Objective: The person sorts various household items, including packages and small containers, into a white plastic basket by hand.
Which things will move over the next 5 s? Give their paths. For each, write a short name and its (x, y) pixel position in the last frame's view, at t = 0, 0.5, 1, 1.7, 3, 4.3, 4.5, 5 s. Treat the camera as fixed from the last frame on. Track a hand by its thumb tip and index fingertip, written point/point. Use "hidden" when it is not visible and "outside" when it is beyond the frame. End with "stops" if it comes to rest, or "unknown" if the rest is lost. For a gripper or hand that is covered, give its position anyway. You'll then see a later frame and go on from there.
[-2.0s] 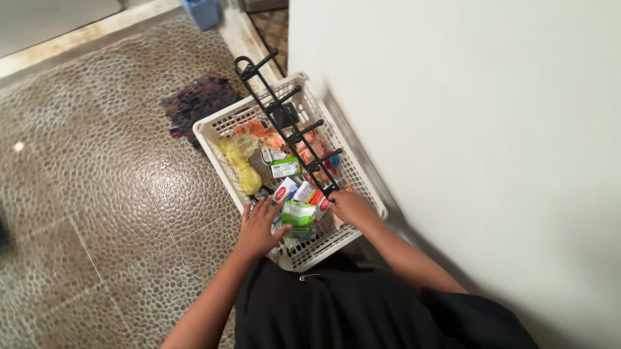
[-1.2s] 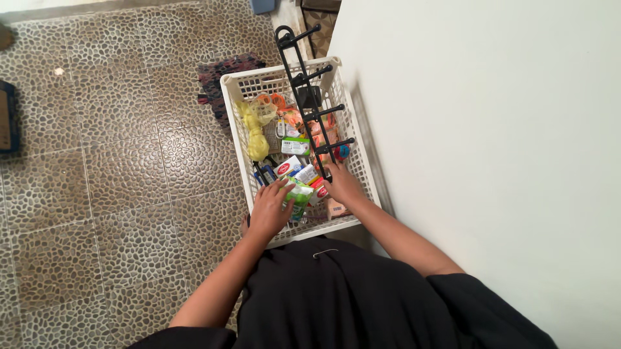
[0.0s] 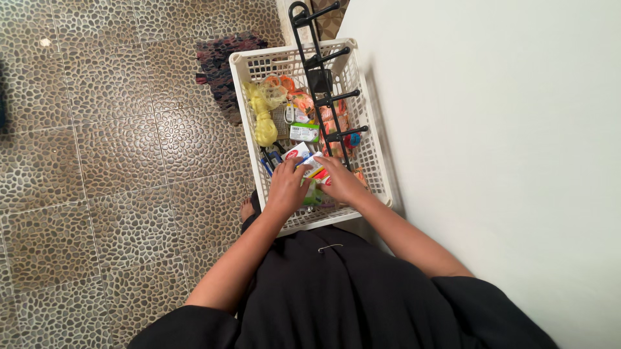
black hook rack: (322, 85) (322, 85) (322, 85) (322, 85) (326, 80) (186, 73) (209, 81) (187, 54)
yellow plastic bag: (262, 116) (262, 116) (262, 116) (256, 87) (254, 85) (242, 88) stops
left hand: (309, 180)/(309, 166) (303, 166)/(302, 150) (286, 148)/(280, 130) (274, 104)/(279, 95) (284, 115)/(268, 100) (176, 34)/(175, 37) (204, 48)/(198, 45) (201, 16)/(202, 2)
right hand: (320, 186)/(316, 157) (304, 167)/(298, 158) (269, 130)/(264, 126) (278, 123)/(272, 117) (335, 94)/(344, 86) (250, 137)/(246, 109) (264, 143)/(260, 119) (283, 133)/(281, 111)

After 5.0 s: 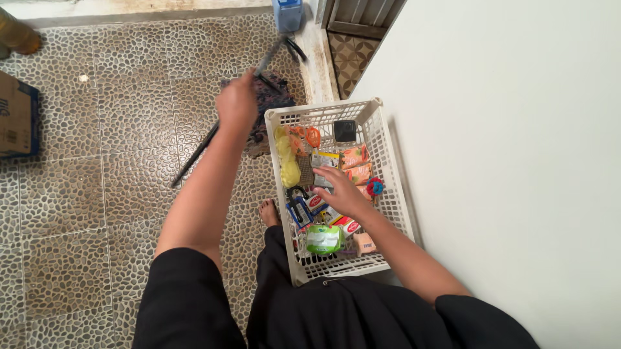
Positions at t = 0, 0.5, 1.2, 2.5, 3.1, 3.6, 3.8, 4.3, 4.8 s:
black hook rack: (231, 111) (258, 115) (259, 109) (261, 226) (220, 228) stops
orange soap packet: (365, 193) (365, 193) (365, 193) (351, 196) (303, 144) (303, 137) (308, 138) (290, 134) (283, 139)
yellow plastic bag: (287, 160) (287, 160) (287, 160) (287, 160) (287, 160) (280, 130) (280, 131) (300, 185) (301, 200)
orange item with white cord: (311, 137) (311, 137) (311, 137) (311, 137) (311, 137) (311, 137) (311, 137) (311, 137) (311, 124)
left hand: (249, 84)/(252, 71) (285, 112)/(290, 93) (277, 107)/(275, 88) (270, 239)/(262, 231) (309, 166)/(310, 153) (300, 163)/(288, 136) (300, 152)/(284, 127) (307, 190)/(299, 180) (301, 158)/(297, 142)
right hand: (315, 192)/(314, 169) (320, 196)/(318, 177) (343, 193)/(343, 176) (346, 197)/(346, 182) (303, 148)/(302, 140) (294, 141)/(299, 131) (311, 147)/(314, 136) (295, 145)/(300, 137) (310, 138)/(307, 133)

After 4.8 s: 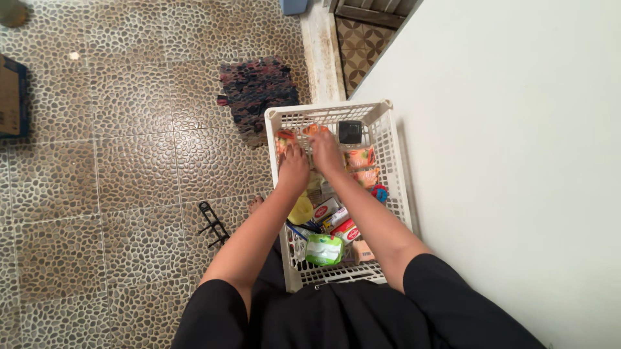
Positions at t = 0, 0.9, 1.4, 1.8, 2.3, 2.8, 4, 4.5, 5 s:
orange soap packet: (360, 157) (360, 157) (355, 163) (321, 143) (303, 142) stops
orange soap packet: (367, 177) (367, 177) (367, 177) (367, 177) (367, 177) (356, 188) (327, 139) stops
small black-lidded container: (350, 132) (350, 132) (350, 132) (350, 132) (350, 132) (350, 132) (348, 136) (313, 185) (324, 207)
orange item with white cord: (314, 130) (339, 224) stops
left hand: (303, 165)/(299, 147) (326, 179)/(323, 159) (320, 181)/(309, 158) (319, 176)/(306, 156) (315, 173)/(310, 152) (321, 177)/(324, 157) (324, 164)/(330, 149) (321, 146)/(322, 144) (324, 185)/(330, 171)
right hand: (313, 143)/(310, 138) (353, 187)/(344, 179) (356, 165)/(361, 160) (321, 146)/(328, 144) (313, 147)/(312, 142) (363, 178)/(363, 177) (355, 148)/(351, 124) (322, 195)/(318, 181) (350, 202)/(347, 198)

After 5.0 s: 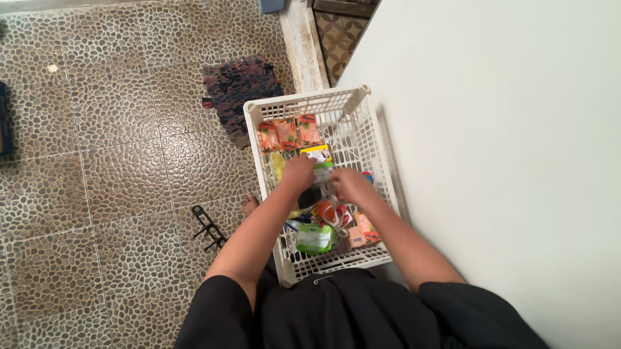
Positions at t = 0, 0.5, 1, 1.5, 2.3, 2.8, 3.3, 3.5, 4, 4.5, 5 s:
orange soap packet: (345, 185) (343, 182) (330, 125) (323, 126) stops
orange soap packet: (368, 228) (368, 228) (368, 228) (368, 228) (368, 228) (369, 228) (366, 194) (353, 125) (347, 121) stops
left hand: (310, 174)/(314, 161) (323, 158)/(322, 135) (322, 157)/(324, 137) (318, 147)/(320, 128) (328, 156)/(331, 133) (329, 155)/(330, 133) (331, 156)/(331, 132) (330, 154)/(330, 132) (328, 155)/(332, 132) (329, 156)/(333, 133) (331, 154)/(343, 134)
right hand: (335, 188)/(333, 184) (345, 190)/(339, 188) (333, 126)/(341, 115) (328, 124)/(334, 119) (357, 194)/(355, 193) (373, 227)/(368, 216) (358, 192)/(356, 183) (351, 137)/(357, 123) (347, 123)/(352, 114) (352, 118)/(352, 108) (351, 129)/(351, 124)

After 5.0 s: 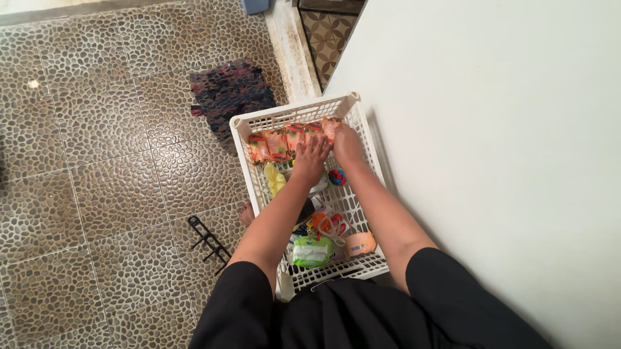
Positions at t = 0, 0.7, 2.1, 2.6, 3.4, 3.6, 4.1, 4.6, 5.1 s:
orange soap packet: (360, 244) (360, 244) (360, 244) (360, 244) (360, 244) (360, 244) (360, 244) (351, 245) (343, 247)
yellow plastic bag: (275, 180) (275, 180) (275, 180) (275, 180) (280, 228) (281, 234) (287, 274) (283, 265) (283, 265)
small black-lidded container: (307, 209) hidden hidden hidden (291, 216) (315, 205) (337, 206) (342, 202) (342, 202)
left hand: (319, 163)/(330, 142) (329, 166)/(330, 141) (329, 175)/(319, 149) (329, 175)/(321, 149) (280, 193)/(273, 189) (283, 204)/(282, 196) (302, 228)/(296, 221) (304, 190)/(292, 161) (303, 186)/(292, 167)
right hand: (338, 137)/(337, 132) (333, 130)/(332, 125) (309, 128)/(311, 125) (311, 131)/(312, 126) (291, 229)/(288, 205) (313, 216)/(309, 196) (341, 219)/(339, 213) (345, 241)/(344, 237) (347, 242)/(338, 239)

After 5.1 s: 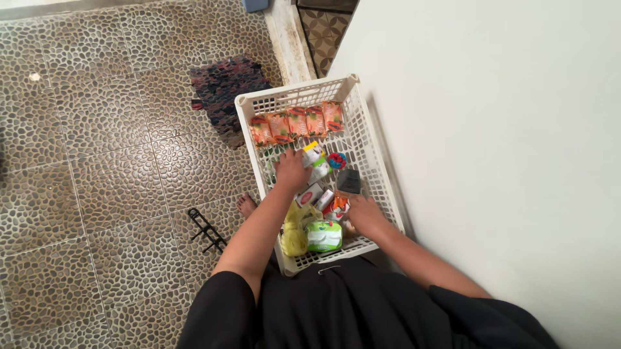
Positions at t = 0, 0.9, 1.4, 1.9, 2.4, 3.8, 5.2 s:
orange soap packet: (349, 227) (290, 157) (275, 157) (270, 159) stops
yellow and white soap box: (311, 152) (317, 154) (317, 154) (317, 154) (309, 161) (291, 160) (287, 158)
green and white soap box: (319, 169) (309, 173) (309, 173) (309, 173) (309, 173) hidden (300, 150)
left hand: (310, 170)/(299, 152) (281, 155)/(295, 159) (294, 173)/(284, 170) (295, 182)/(287, 157) (299, 184)/(294, 170) (304, 203)/(298, 191) (313, 190)/(312, 188)
right hand: (353, 223)/(344, 220) (297, 157)/(289, 155) (279, 159)/(286, 147) (287, 173)/(285, 163) (319, 169)/(313, 153) (291, 172)/(298, 155) (309, 153)/(311, 143)

